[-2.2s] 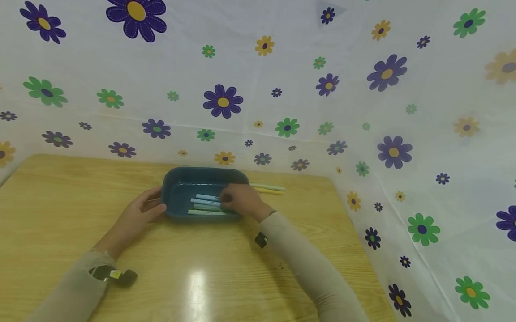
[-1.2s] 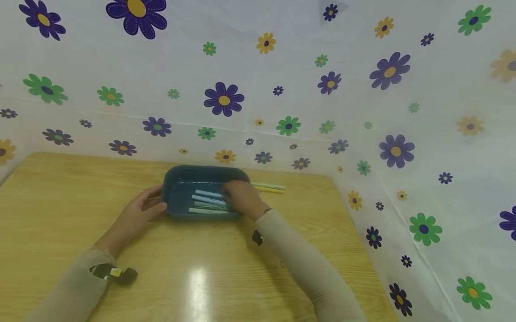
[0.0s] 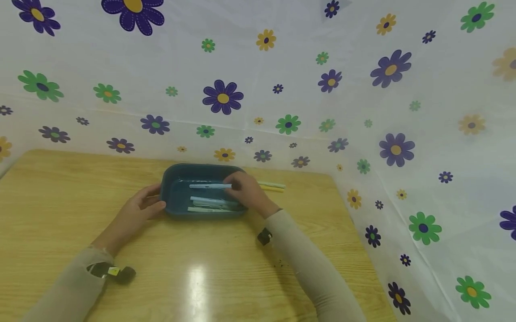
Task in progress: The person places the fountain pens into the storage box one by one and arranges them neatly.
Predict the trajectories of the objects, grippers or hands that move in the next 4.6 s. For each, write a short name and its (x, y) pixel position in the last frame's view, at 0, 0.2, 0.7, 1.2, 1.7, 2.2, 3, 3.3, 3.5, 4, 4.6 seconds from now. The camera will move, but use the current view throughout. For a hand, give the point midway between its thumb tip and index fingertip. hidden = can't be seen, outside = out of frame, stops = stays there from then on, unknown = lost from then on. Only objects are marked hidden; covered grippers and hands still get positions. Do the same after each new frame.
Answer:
light blue pen: (213, 186) (209, 189) (210, 185) (211, 183) (211, 181) (211, 179) (245, 172) (253, 174) (257, 174) (263, 174) (265, 174)
right hand: (227, 185) (225, 187) (227, 184) (228, 183) (229, 181) (231, 179) (263, 174) (270, 175) (273, 175) (278, 175) (279, 175)

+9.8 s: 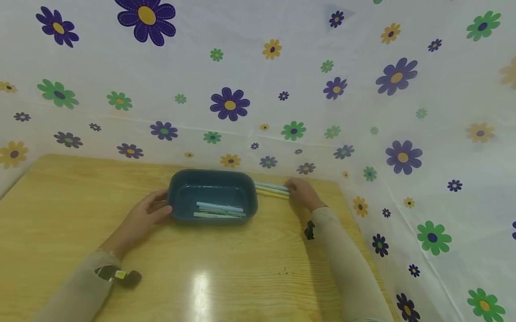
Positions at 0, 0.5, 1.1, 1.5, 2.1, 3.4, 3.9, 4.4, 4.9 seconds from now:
right hand: (287, 187) (290, 180) (274, 181) (263, 186) (248, 195) (237, 208) (241, 208) unknown

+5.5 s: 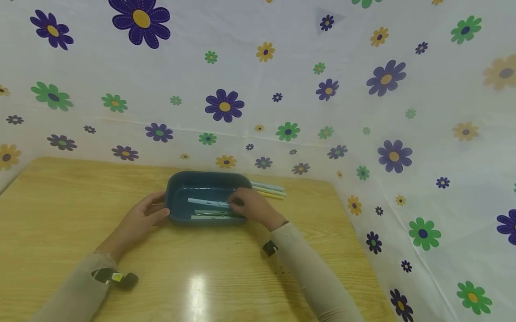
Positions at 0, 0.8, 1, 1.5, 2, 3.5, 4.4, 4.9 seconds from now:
light blue pen: (211, 203) (211, 202) (211, 197) (214, 191) (231, 183) (259, 182) (268, 189) (267, 199)
right hand: (232, 202) (232, 201) (232, 200) (237, 194) (251, 188) (275, 187) (285, 194) (281, 199)

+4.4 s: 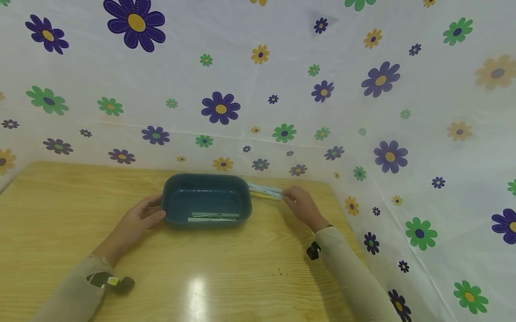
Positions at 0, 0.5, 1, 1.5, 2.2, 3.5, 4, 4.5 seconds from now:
light blue pen: (265, 191) (263, 201) stops
right hand: (282, 195) (279, 200) (280, 201) (283, 200) (287, 198) (274, 192) (270, 194) (261, 197)

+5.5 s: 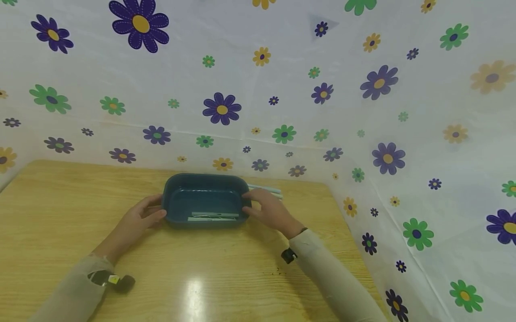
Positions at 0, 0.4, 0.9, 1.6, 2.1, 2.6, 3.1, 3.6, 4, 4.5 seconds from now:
dark green pen: (214, 215) (214, 215) (214, 215) (214, 215) (210, 214) (207, 210) (210, 212) (204, 204) (204, 203) (200, 199)
right hand: (245, 202) (239, 202) (229, 210) (227, 213) (226, 213) (221, 209) (231, 211) (224, 201) (223, 199) (222, 197)

